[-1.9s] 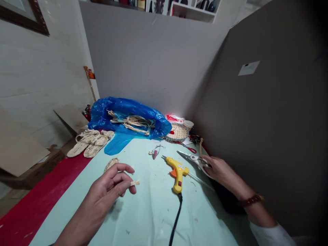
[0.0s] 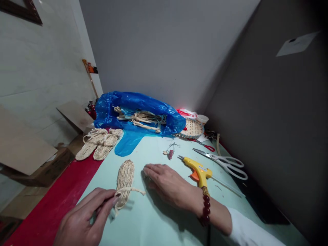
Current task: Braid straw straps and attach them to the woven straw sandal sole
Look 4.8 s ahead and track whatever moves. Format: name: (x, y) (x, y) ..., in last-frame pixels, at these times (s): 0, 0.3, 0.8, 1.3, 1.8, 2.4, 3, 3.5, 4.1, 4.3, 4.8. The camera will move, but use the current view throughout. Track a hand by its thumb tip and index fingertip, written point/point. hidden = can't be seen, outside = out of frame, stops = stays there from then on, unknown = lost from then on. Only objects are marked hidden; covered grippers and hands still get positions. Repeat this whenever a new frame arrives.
braided straw strap: (129, 189) (122, 195) (146, 181) (163, 170) (168, 172) (168, 176) (169, 181) (169, 180) (166, 181) (166, 180) (163, 173)
woven straw sandal sole: (124, 183) (124, 183) (124, 183) (141, 175) (157, 169) (160, 169) (165, 173) (166, 176) (161, 173) (163, 172) (160, 180)
left hand: (116, 199)/(117, 196) (109, 201)/(111, 196) (122, 180)/(119, 174) (140, 168)/(133, 172) (154, 166)/(149, 164) (157, 170)/(158, 164) (159, 171)/(159, 168) (160, 173)/(162, 169) (155, 170)/(158, 165) (157, 171)/(162, 166) (157, 169)/(154, 170)
right hand: (154, 186)/(146, 180) outside (158, 188)/(159, 194) (171, 176)/(173, 182) (178, 184)/(188, 189) (176, 189)/(190, 194) (174, 194)/(192, 196) (174, 190)/(189, 195) (174, 195)/(189, 199) (173, 196)/(188, 199) (174, 182)/(174, 188)

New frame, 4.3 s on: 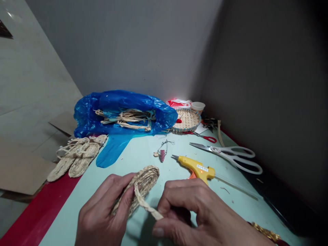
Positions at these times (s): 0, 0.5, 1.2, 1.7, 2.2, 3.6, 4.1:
braided straw strap: (142, 202) (142, 190) (142, 183) (140, 188) (140, 185) (151, 191) (149, 190)
woven straw sandal sole: (137, 191) (133, 204) (135, 209) (134, 207) (135, 208) (142, 211) (144, 209)
left hand: (134, 187)/(140, 179) (132, 185)/(132, 186) (133, 185)/(130, 176) (135, 189)/(130, 176) (132, 184)/(130, 177) (136, 192)/(143, 185) (135, 194)/(136, 181)
right hand: (151, 230)/(172, 234) (154, 203)/(155, 211) (156, 196)/(150, 198) (157, 198)/(150, 201) (155, 195)/(148, 198) (159, 191)/(156, 193) (161, 192)/(157, 198)

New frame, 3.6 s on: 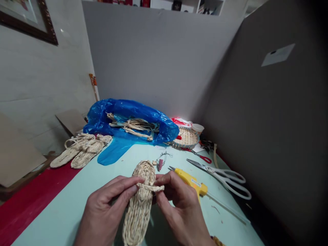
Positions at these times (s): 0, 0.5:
left hand: (138, 185)/(143, 181) (136, 188)/(136, 179)

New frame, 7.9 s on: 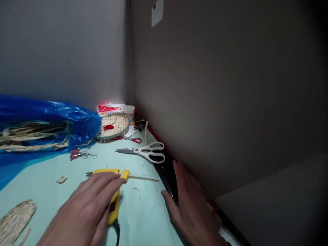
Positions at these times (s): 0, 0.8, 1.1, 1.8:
yellow glue gun: hidden (107, 173) (110, 171) (99, 173)
black smartphone: (168, 176) (163, 192) (158, 196) (153, 191)
right hand: (169, 188)/(174, 163) (163, 205)/(171, 180) (158, 208)/(167, 181) (155, 207)/(164, 179)

